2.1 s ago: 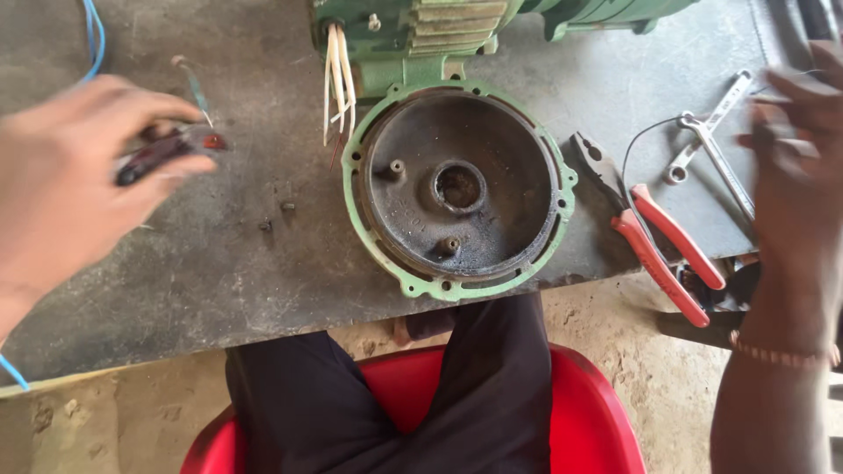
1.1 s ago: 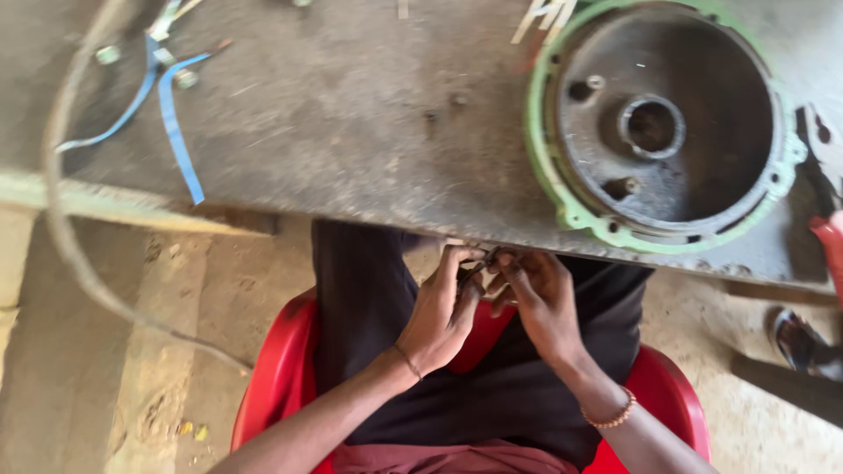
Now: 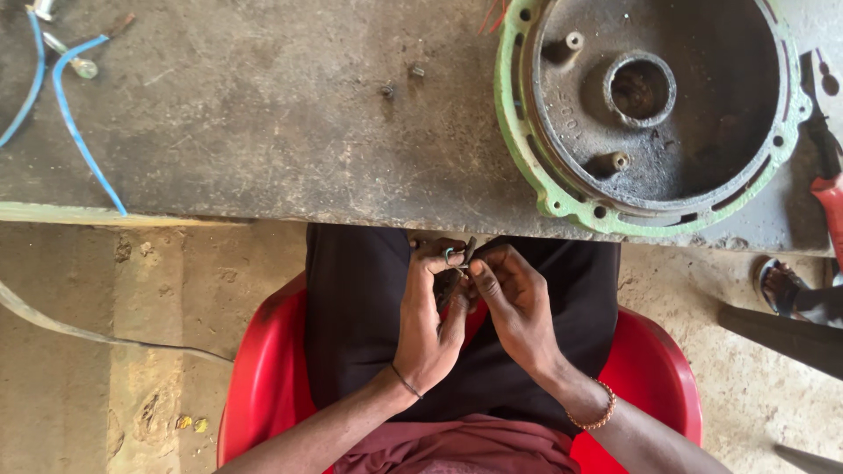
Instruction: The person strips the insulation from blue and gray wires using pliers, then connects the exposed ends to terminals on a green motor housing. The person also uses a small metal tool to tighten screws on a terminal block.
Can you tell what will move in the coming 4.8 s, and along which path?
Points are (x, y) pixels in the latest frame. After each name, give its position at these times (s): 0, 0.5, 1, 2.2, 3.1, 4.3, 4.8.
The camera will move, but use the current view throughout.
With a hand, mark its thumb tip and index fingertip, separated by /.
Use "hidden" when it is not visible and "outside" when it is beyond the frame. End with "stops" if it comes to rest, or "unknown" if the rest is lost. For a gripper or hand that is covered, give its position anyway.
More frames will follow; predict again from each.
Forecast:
dark flat terminal plate: (461, 267) (451, 290) (443, 315) (420, 311) (356, 267) (319, 257) (325, 251)
short light-blue wire: (448, 255) (430, 280) (412, 329) (386, 330) (313, 272) (275, 272) (285, 272)
small dark nut: hidden hidden hidden hidden (370, 262) (332, 249) (322, 252)
left hand: (459, 288)/(454, 261) (459, 300)/(450, 275) (447, 331)/(429, 308) (428, 329)/(405, 304) (373, 284)/(349, 256) (337, 271)/(306, 246) (342, 270)/(312, 240)
right hand: (476, 269)/(473, 264) (470, 294)/(472, 279) (460, 324)/(460, 312) (442, 322)/(442, 305) (325, 421)/(307, 405) (362, 238)/(363, 222) (339, 265)/(339, 244)

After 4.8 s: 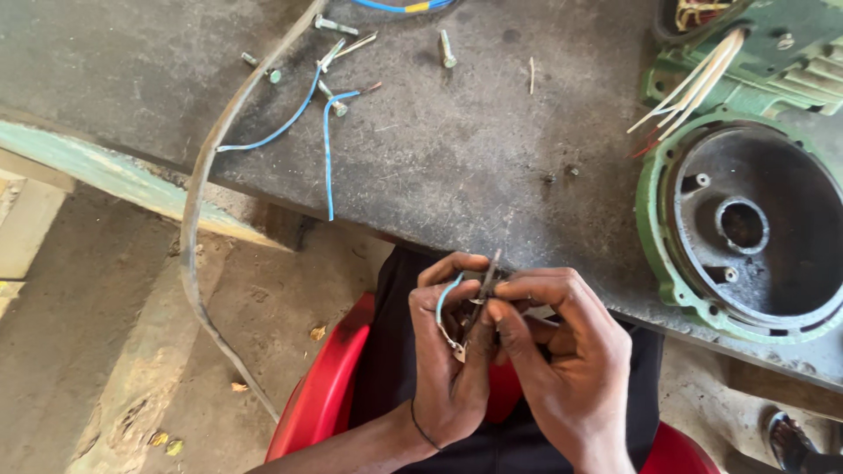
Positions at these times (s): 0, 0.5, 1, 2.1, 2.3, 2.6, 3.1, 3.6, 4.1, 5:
dark flat terminal plate: (481, 298) (482, 299) (481, 300) (474, 300) (479, 302) (480, 299) (486, 307) (482, 306) (448, 285) (515, 342)
short light-blue wire: (441, 307) (436, 312) (431, 315) (426, 271) (453, 251) (463, 246) (509, 252) (513, 257) (462, 224) (606, 330)
small dark nut: (490, 298) (493, 304) (488, 309) (536, 233) (532, 223) stops
small copper-colored nut: hidden hidden hidden hidden hidden hidden (519, 285) (522, 292) (557, 226) (560, 231)
left hand: (489, 316)/(474, 285) (489, 318)/(475, 288) (486, 320)/(473, 290) (484, 313)/(475, 280) (492, 308)/(494, 275) (493, 307)/(473, 269) (509, 314)/(507, 278) (505, 311)/(504, 269) (469, 288)/(469, 250) (510, 342)/(531, 300)
right hand: (500, 312)/(505, 294) (496, 313)/(504, 293) (495, 316)/(494, 297) (535, 246)/(544, 227) (532, 236)/(539, 214) (543, 290)/(560, 268) (519, 298)/(536, 274) (519, 302)/(537, 286) (553, 239)/(565, 219) (552, 338)/(577, 308)

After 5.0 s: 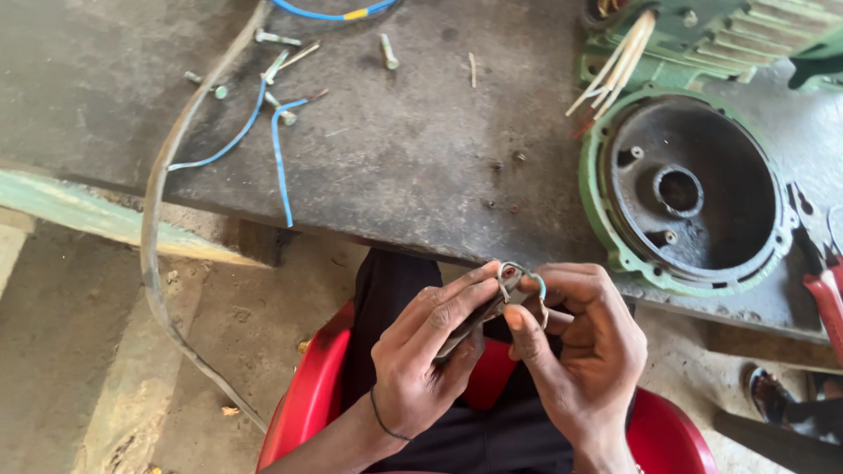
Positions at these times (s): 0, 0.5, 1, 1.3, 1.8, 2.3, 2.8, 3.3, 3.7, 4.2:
dark flat terminal plate: (477, 316) (496, 327) (490, 324) (485, 318) (484, 329) (437, 314) (429, 384) (318, 337) (488, 338) (485, 337)
short light-blue wire: (537, 283) (594, 321) (581, 340) (564, 336) hidden hidden hidden hidden (815, 201) (815, 201)
bent blue wire with copper tip: (278, 154) (278, 154) (278, 154) (278, 154) (278, 154) (278, 154) (277, 147) (488, 207) (513, 370) (518, 332)
left hand: (475, 318)/(486, 274) (499, 332)/(512, 292) (501, 328)/(509, 293) (493, 321)/(502, 286) (496, 331)/(510, 302) (457, 311)/(463, 277) (437, 391)/(440, 361) (341, 333)/(331, 292) (495, 344)/(505, 306) (508, 346)/(515, 310)
right hand: (512, 309)/(532, 278) (557, 306)/(550, 285) (556, 331)/(569, 313) (546, 323)/(536, 315) (787, 268)/(779, 253) (616, 209)/(611, 184) (305, 103)/(302, 76) (586, 222)/(581, 207) (576, 377)/(569, 348) (544, 330)/(538, 309)

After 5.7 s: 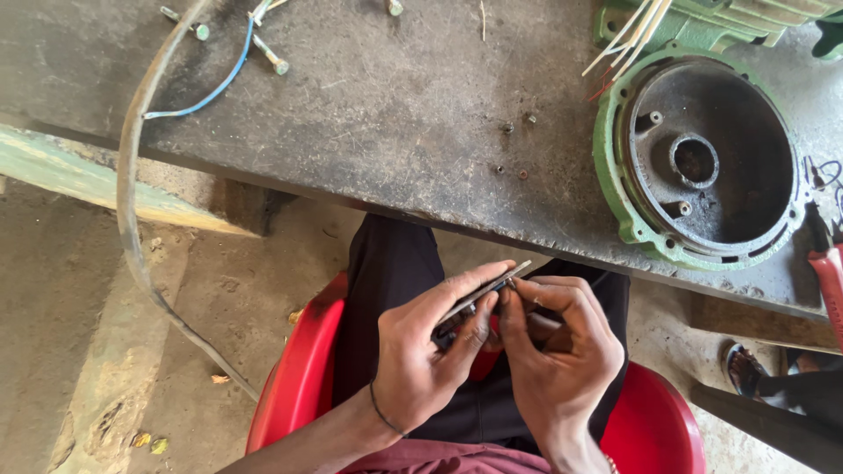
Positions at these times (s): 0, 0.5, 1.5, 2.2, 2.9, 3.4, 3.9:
dark flat terminal plate: (477, 298) (471, 289) (485, 287) (481, 300) (482, 305) (419, 261) (430, 267)
bent blue wire with copper tip: (487, 290) hidden hidden hidden hidden (434, 252) (443, 311)
small copper-colored nut: (523, 175) (523, 175) (523, 175) (523, 175) (523, 175) (507, 219) (491, 264)
left hand: (492, 301)/(499, 261) (481, 292)/(487, 252) (482, 299)/(490, 252) (490, 304)/(492, 269) (479, 306)/(484, 269) (431, 265)/(433, 226) (445, 268)/(453, 231)
right hand: (512, 299)/(517, 292) (518, 310)/(520, 276) (513, 278)/(510, 265) (525, 305)/(538, 287) (513, 296)/(514, 280) (506, 238)/(524, 197) (503, 263)/(501, 249)

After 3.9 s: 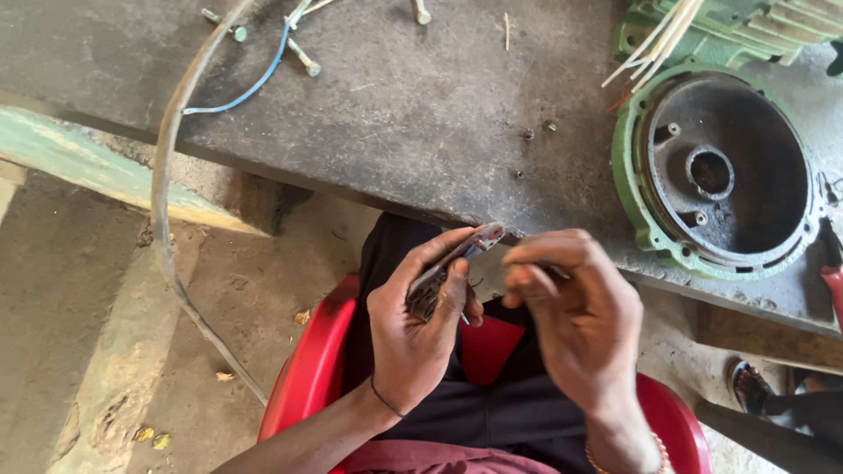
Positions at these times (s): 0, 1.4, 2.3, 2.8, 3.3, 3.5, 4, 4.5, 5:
dark flat terminal plate: (450, 267) (443, 268) (470, 278) (483, 286) (475, 276) (475, 281) (485, 291) stops
small dark nut: (518, 174) (519, 174) (497, 270) (510, 276) (498, 267) hidden hidden hidden hidden
left hand: (466, 268)/(473, 234) (452, 268)/(464, 239) (477, 284)/(475, 241) (486, 291)/(483, 248) (474, 279)/(479, 239) (474, 286)/(479, 243) (478, 294)/(483, 255) (481, 294)/(486, 258) (484, 302)/(492, 262)
right hand: (523, 266)/(521, 252) (524, 187)/(525, 159) (499, 274)/(521, 261) (522, 274)/(517, 272) (509, 292)/(506, 264) (505, 281)/(516, 266) (512, 289)/(515, 286) stops

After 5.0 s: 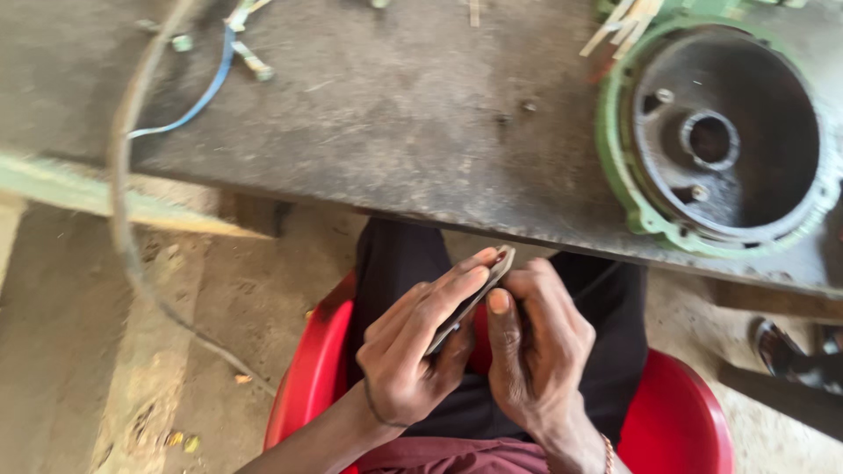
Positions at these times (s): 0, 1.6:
dark flat terminal plate: (472, 299) (482, 316)
left hand: (469, 304)/(470, 262) (476, 317)/(483, 286)
right hand: (499, 290)/(499, 288) (500, 323)/(508, 321)

